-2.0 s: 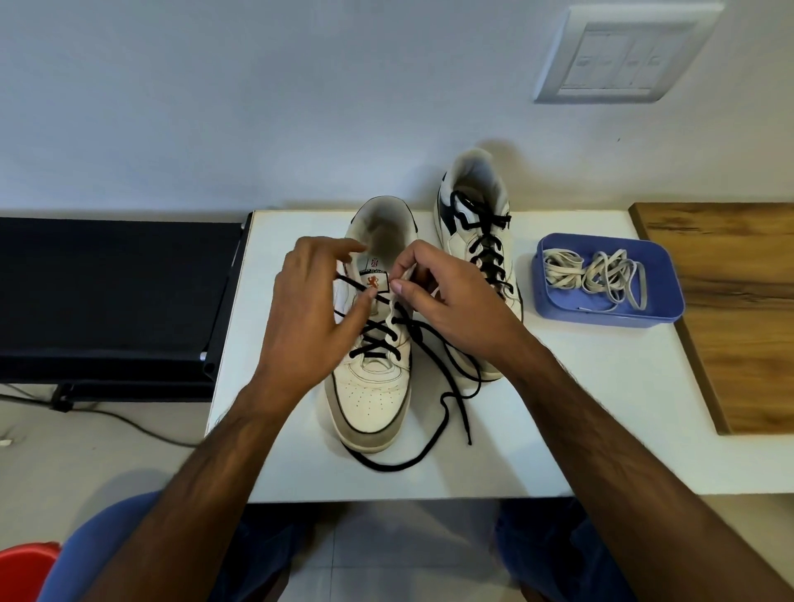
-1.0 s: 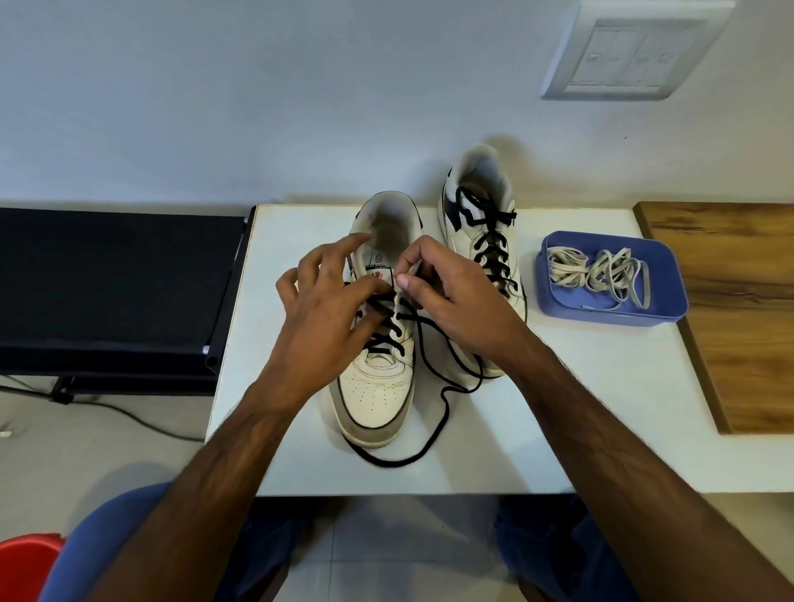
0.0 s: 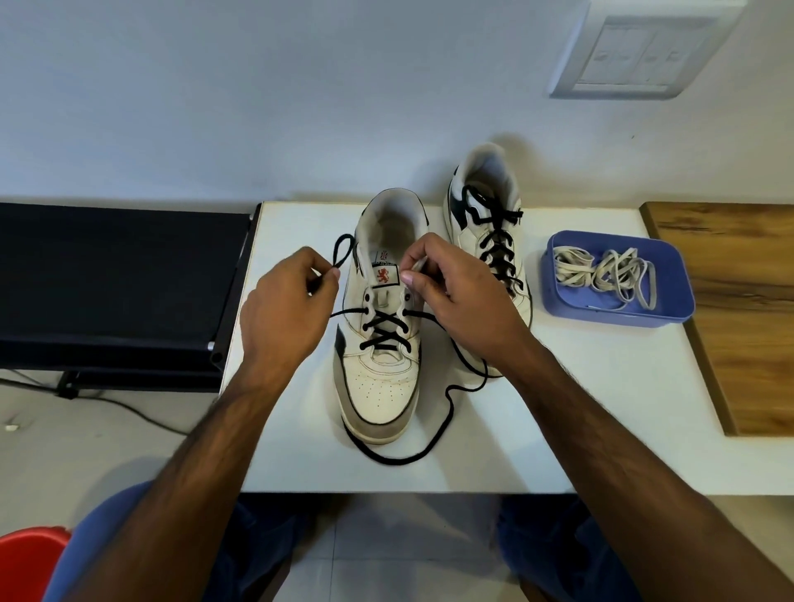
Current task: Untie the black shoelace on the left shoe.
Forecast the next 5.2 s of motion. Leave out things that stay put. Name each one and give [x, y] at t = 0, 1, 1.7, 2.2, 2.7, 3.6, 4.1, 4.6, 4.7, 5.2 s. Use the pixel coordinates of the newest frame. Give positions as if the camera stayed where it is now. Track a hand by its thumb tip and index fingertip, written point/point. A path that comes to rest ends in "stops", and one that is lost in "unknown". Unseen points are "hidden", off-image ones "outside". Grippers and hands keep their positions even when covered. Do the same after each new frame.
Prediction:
black shoelace: [385, 323] [379, 329] [383, 326] [413, 314] [394, 327] [394, 324] [416, 317] [420, 317] [407, 350] [401, 328]
white sneaker: [383, 317] [389, 308] [389, 310] [388, 308] [387, 309] [386, 308] [386, 303] [377, 296] stops
left hand: [328, 267]/[325, 270] [364, 287]/[356, 252] [371, 290]/[358, 250] [370, 288]/[358, 251] [371, 288]/[359, 249] [365, 286]/[362, 249] [369, 280]/[355, 243] [358, 274]/[357, 241] [363, 284]/[372, 262] [363, 280]/[367, 280]
right hand: [407, 270]/[405, 269] [371, 297]/[374, 296] [382, 293]/[381, 285] [472, 247]/[475, 247] [384, 307]/[378, 299] [396, 302]/[392, 291] [419, 308]/[428, 303] [432, 313]/[427, 319] [421, 362]/[411, 367] [418, 295]/[386, 254]

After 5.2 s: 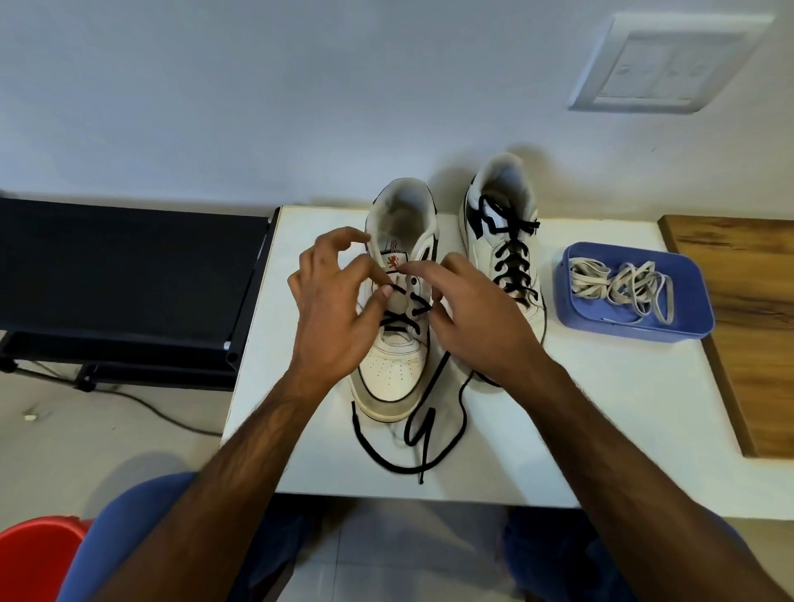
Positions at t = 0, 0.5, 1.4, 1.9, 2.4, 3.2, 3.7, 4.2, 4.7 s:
black shoelace: [416, 335] [416, 330] [427, 345] [412, 323] [410, 327] [393, 321] [393, 324] [381, 320] [396, 312]
left hand: [379, 286]/[383, 287] [393, 290]/[386, 277] [393, 296]/[391, 264] [338, 246]/[335, 244] [392, 302]/[393, 294] [332, 278]/[335, 292] [385, 285]/[361, 269] [366, 280]/[350, 265] [371, 279]/[357, 271]
right hand: [433, 303]/[402, 262] [439, 304]/[403, 264] [439, 303]/[403, 264] [441, 302]/[404, 265] [439, 304]/[403, 264] [440, 306]/[401, 266] [405, 302]/[399, 286] [392, 292]/[395, 296] [397, 293]/[394, 278]

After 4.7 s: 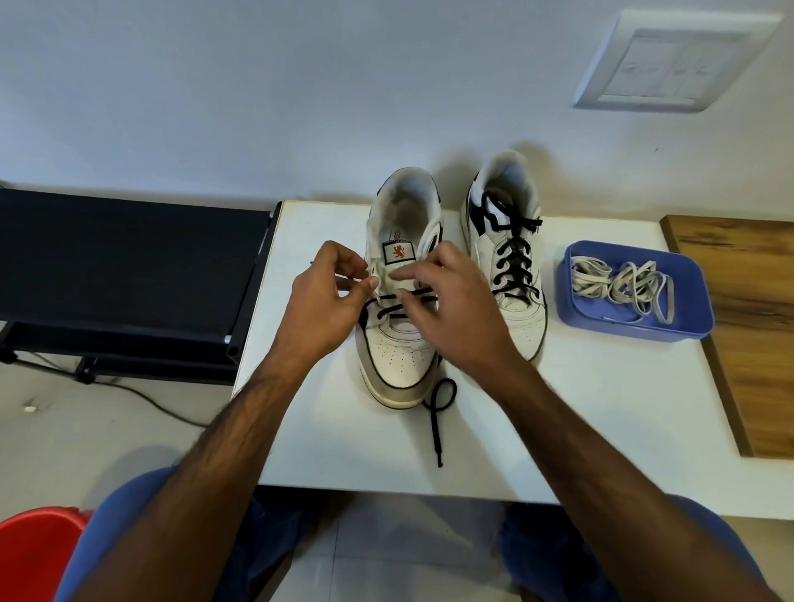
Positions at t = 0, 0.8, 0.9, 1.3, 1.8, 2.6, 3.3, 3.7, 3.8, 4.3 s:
black shoelace: [397, 308] [390, 311] [390, 310] [447, 321] [413, 313] [443, 352] [436, 364] [433, 351] [433, 352] [431, 336]
left hand: [373, 275]/[359, 266] [377, 275]/[362, 268] [377, 275]/[361, 268] [376, 274]/[362, 267] [378, 274]/[363, 269] [410, 312]/[405, 299] [396, 290]/[371, 309] [373, 266]/[359, 273] [401, 291]/[386, 272] [304, 240]/[316, 247]
right hand: [398, 289]/[395, 274] [390, 298]/[392, 286] [394, 297]/[394, 293] [463, 248]/[456, 253] [410, 279]/[406, 285] [423, 312]/[440, 319] [411, 291]/[406, 276] [434, 297]/[414, 280] [439, 296]/[415, 280] [445, 298]/[416, 282]

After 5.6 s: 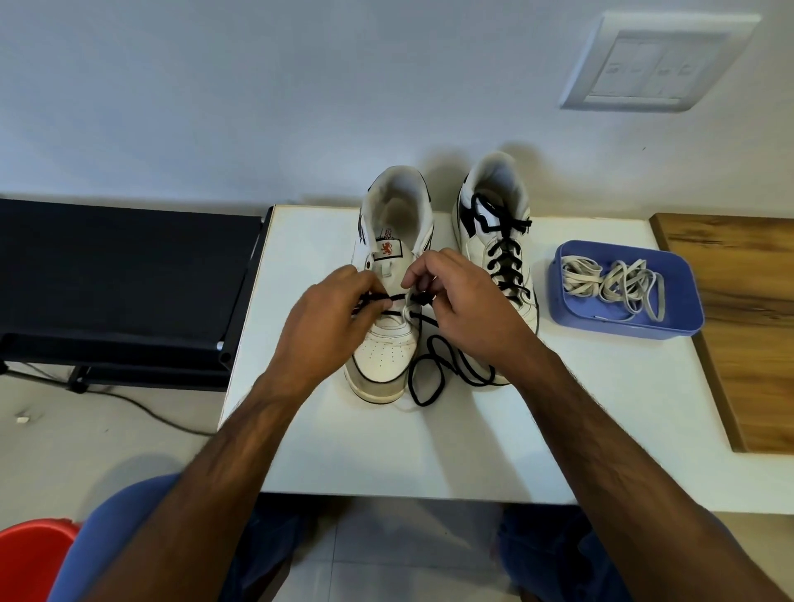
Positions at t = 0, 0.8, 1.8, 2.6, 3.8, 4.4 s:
black shoelace: [424, 338] [423, 323] [384, 310] [401, 300] [386, 306] [437, 332]
left hand: [390, 300]/[384, 295] [345, 254]/[343, 259] [372, 289]/[352, 264] [366, 282]/[377, 269] [365, 288]/[367, 283] [363, 288]/[368, 283]
right hand: [447, 301]/[408, 284] [448, 302]/[406, 285] [378, 308]/[381, 302] [401, 290]/[401, 290] [382, 306]/[385, 299] [429, 276]/[429, 270]

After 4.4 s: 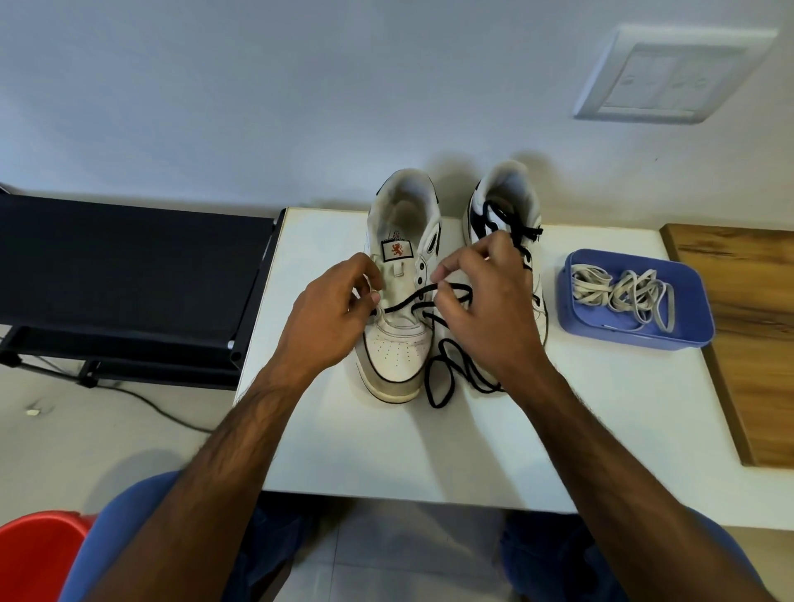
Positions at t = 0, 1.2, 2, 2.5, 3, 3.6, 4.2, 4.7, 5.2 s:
black shoelace: [447, 338] [396, 311] [402, 307] [433, 305] [405, 314] [402, 313] [423, 299] [447, 328] [409, 308]
right hand: [441, 282]/[440, 275] [398, 308]/[397, 299] [407, 311]/[403, 291] [432, 292]/[440, 286] [402, 312]/[404, 307] [393, 310]/[395, 307] [419, 288]/[423, 288] [444, 274]/[443, 273] [397, 307]/[404, 303]

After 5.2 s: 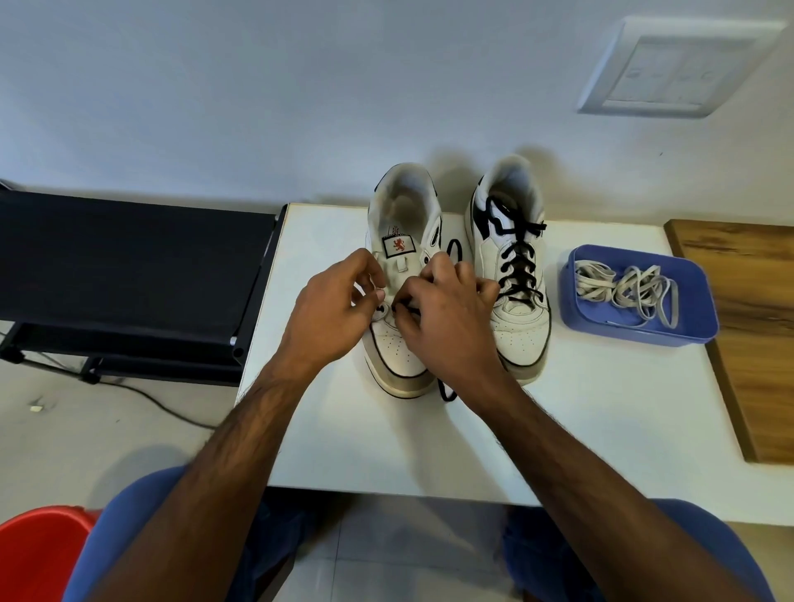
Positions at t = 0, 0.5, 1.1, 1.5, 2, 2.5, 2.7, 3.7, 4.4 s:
black shoelace: [412, 304] [408, 302] [433, 293] [457, 329] [440, 300] [416, 288] [411, 287] [422, 294] [424, 301]
left hand: [382, 290]/[380, 284] [381, 290]/[379, 285] [384, 294]/[381, 286] [413, 302]/[407, 276] [377, 263]/[370, 268] [186, 217]/[184, 222] [131, 226]/[136, 230] [421, 310]/[411, 276] [422, 310]/[415, 272]
right hand: [399, 303]/[406, 300] [410, 302]/[420, 294] [422, 280]/[422, 276] [440, 255]/[431, 248] [477, 225]/[473, 215] [433, 309]/[434, 288] [438, 310]/[440, 289] [445, 288]/[438, 286] [441, 298]/[428, 285]

